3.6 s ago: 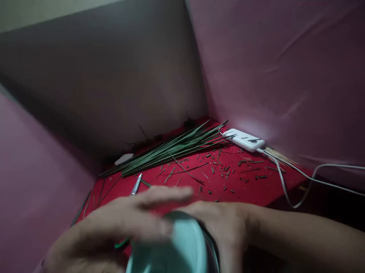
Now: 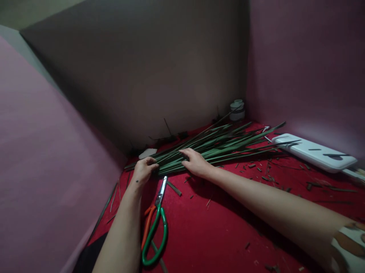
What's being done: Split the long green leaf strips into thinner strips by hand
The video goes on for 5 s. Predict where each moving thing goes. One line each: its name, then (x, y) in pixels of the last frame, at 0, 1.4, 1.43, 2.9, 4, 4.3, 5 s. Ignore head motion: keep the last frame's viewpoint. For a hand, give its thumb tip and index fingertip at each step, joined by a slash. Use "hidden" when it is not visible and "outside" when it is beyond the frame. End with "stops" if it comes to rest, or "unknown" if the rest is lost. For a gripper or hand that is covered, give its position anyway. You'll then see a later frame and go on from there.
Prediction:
bundle of long green leaves: (208, 149) (213, 155) (213, 155) (212, 155) (209, 160) (208, 157) (212, 152)
left hand: (161, 165)/(157, 163) (161, 173)/(165, 173) (161, 174)/(165, 173) (166, 165)/(166, 168) (166, 180)/(163, 183) (165, 168)/(162, 171) (163, 162)/(161, 164)
right hand: (185, 161)/(178, 152) (188, 166)/(183, 164) (187, 166)/(183, 165) (182, 168)/(176, 163) (177, 186)/(179, 176) (180, 174)/(179, 171) (181, 170)/(179, 166)

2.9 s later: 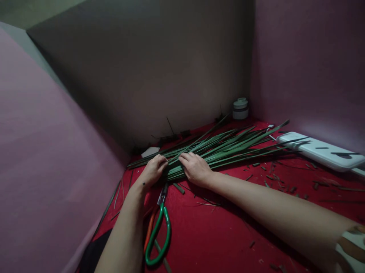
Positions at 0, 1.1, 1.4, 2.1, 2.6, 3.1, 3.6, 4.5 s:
left hand: (169, 163)/(169, 165) (169, 177)/(166, 180) (168, 166)/(165, 168) (166, 159)/(163, 162) (166, 160)/(164, 161) (173, 166)/(174, 163) (173, 163)/(171, 164) (174, 162)/(174, 163)
right hand: (184, 166)/(179, 161) (180, 183)/(182, 174) (183, 172)/(182, 169) (184, 168)/(182, 164) (185, 167)/(181, 161) (187, 172)/(184, 165) (185, 169)/(180, 162) (180, 172)/(176, 163)

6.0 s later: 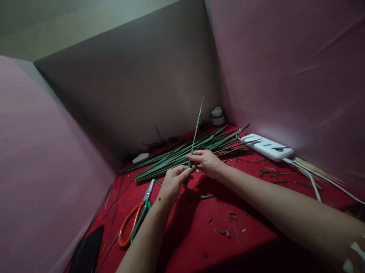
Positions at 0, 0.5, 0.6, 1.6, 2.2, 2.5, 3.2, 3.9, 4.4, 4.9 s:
single long green leaf strip: (192, 150) (191, 153) (191, 154) (200, 151) (202, 153) (203, 154) (202, 154) (206, 157) (145, 161) hidden
left hand: (194, 169)/(195, 174) (189, 170)/(189, 176) (188, 170)/(189, 177) (189, 175)/(190, 181) (192, 176)/(190, 185) (191, 177)/(186, 187) (191, 179)/(185, 189) (187, 183)/(179, 193) (140, 179)/(140, 188) unknown
right hand: (186, 157)/(190, 160) (188, 164)/(186, 161) (189, 165)/(186, 161) (201, 152)/(199, 151) (206, 144)/(207, 148) (208, 146)/(209, 149) (208, 146)/(210, 147) (221, 133)/(221, 137) (213, 136)/(212, 136) (209, 144)/(207, 143)

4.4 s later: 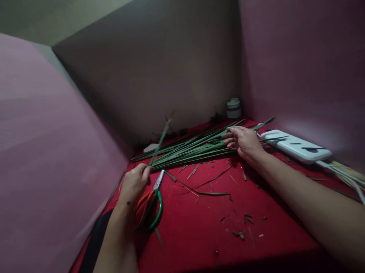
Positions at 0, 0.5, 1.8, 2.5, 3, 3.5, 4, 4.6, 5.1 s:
bundle of long green leaves: (200, 149) (200, 149) (195, 146) (193, 145) (194, 153) (195, 151) (195, 148) (199, 148) (198, 146)
single long green leaf strip: (156, 152) hidden (128, 155) stops
single long green leaf strip: hidden hidden hidden hidden hidden hidden (184, 129) (188, 130) (190, 121)
right hand: (229, 129)/(228, 130) (223, 138)/(221, 137) (208, 158)/(205, 160) (188, 152)/(181, 145) (186, 158)/(185, 159) (190, 165)/(190, 167) (181, 159)/(177, 151) (170, 174)/(167, 156) (167, 167)/(165, 153)

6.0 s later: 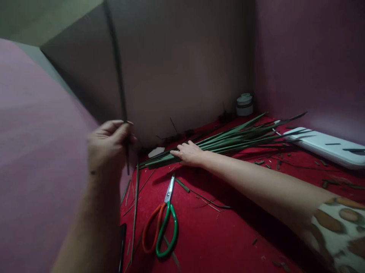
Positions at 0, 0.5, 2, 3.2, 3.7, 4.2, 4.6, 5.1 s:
bundle of long green leaves: (220, 143) (226, 155) stops
single long green leaf strip: (120, 80) (206, 138) (231, 141) (223, 157) (222, 160) (230, 156) (221, 168) (222, 167)
left hand: (133, 125)/(131, 125) (208, 160)/(204, 161) (214, 181)/(222, 174) (228, 183)/(219, 161) (224, 176)/(216, 166) (229, 184)/(222, 168) (224, 175)/(221, 181) (225, 175)/(222, 184)
right hand: (180, 163)/(172, 154) (204, 147)/(200, 147) (224, 150)/(226, 153) (218, 162)/(220, 166) (216, 172)/(215, 167) (227, 145)/(234, 148) (218, 159)/(226, 162) (219, 158)/(229, 160)

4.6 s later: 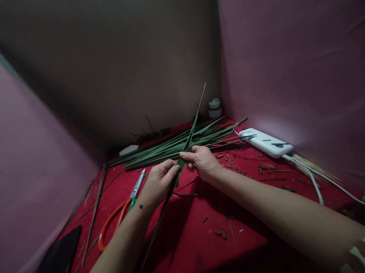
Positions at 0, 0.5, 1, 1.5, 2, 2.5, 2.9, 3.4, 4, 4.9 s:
right hand: (179, 153)/(187, 156) (180, 152)/(189, 154) (186, 145)/(194, 149) (182, 152)/(190, 154) (180, 165)/(177, 160) (178, 161)/(177, 160) (177, 164)/(177, 160) (176, 157)/(180, 161) (183, 144)/(185, 151) (205, 123)/(202, 128)

